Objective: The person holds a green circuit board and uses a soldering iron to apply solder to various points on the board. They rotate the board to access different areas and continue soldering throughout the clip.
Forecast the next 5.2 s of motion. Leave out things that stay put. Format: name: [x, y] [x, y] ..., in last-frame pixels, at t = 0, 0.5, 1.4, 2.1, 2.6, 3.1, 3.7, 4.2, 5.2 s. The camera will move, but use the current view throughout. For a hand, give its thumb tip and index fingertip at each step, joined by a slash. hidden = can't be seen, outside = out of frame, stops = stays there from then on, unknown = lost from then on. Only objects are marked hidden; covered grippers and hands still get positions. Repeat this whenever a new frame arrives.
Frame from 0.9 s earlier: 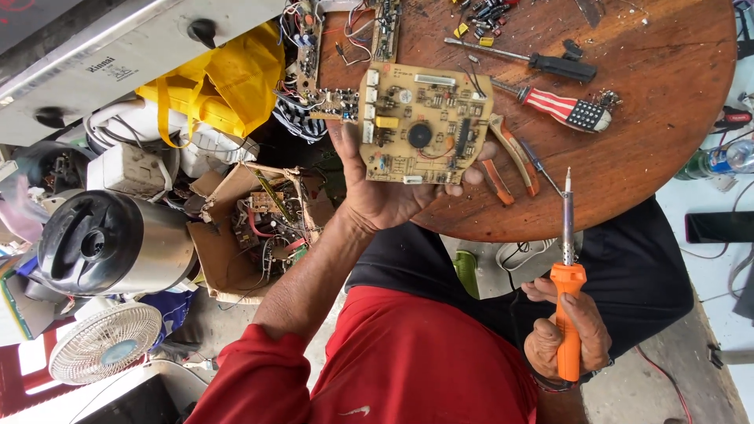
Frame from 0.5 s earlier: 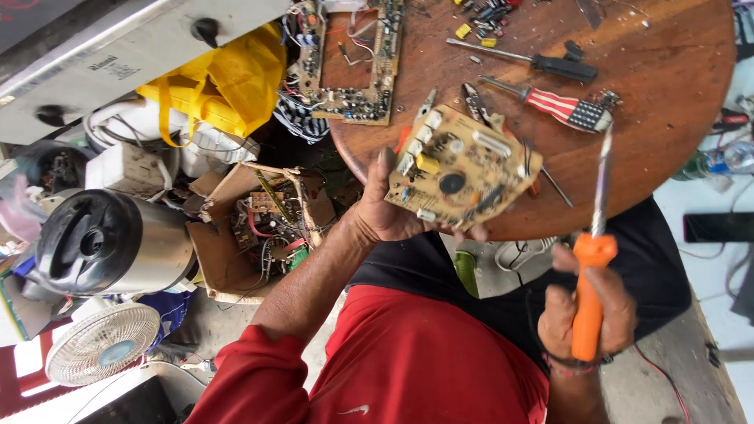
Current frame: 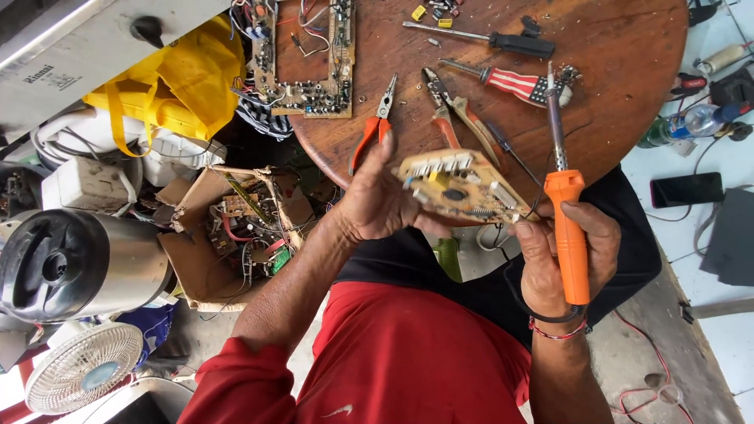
green and tan circuit board: [462, 187] [450, 185] [455, 181] [429, 169] [427, 177] [426, 174] [426, 159] stops
orange-handled soldering iron: [564, 186] [538, 188] [534, 215] [609, 232] [463, 193] [460, 194] [461, 255] [448, 251] [456, 249]
left hand: [386, 137]/[458, 169] [438, 197]/[411, 138] [421, 197]/[408, 155] [403, 188]/[392, 166] [413, 205]/[390, 182] [373, 166]/[399, 166] [384, 145]/[401, 143] [373, 146]/[393, 128] [365, 155]/[384, 130]
right hand: [521, 226]/[567, 211] [499, 215]/[535, 206] [499, 231]/[520, 239] [553, 268]/[595, 257] [428, 226]/[451, 209] [428, 225]/[447, 206] [446, 302]/[454, 273] [444, 283]/[453, 263] [468, 279]/[473, 258]

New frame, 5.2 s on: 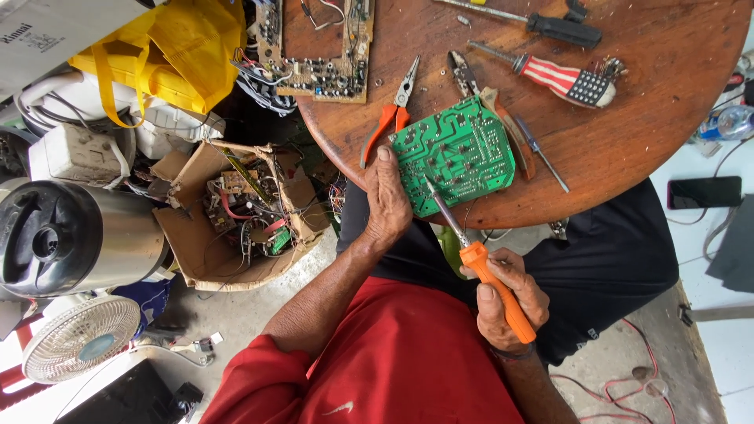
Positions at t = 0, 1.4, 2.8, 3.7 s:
left hand: [382, 149]/[403, 120] [386, 155]/[390, 135] [380, 157]/[394, 184] [388, 148]/[407, 137]
right hand: [485, 288]/[491, 265] [497, 274]/[494, 253] [477, 281]/[483, 265] [462, 293]/[470, 275]

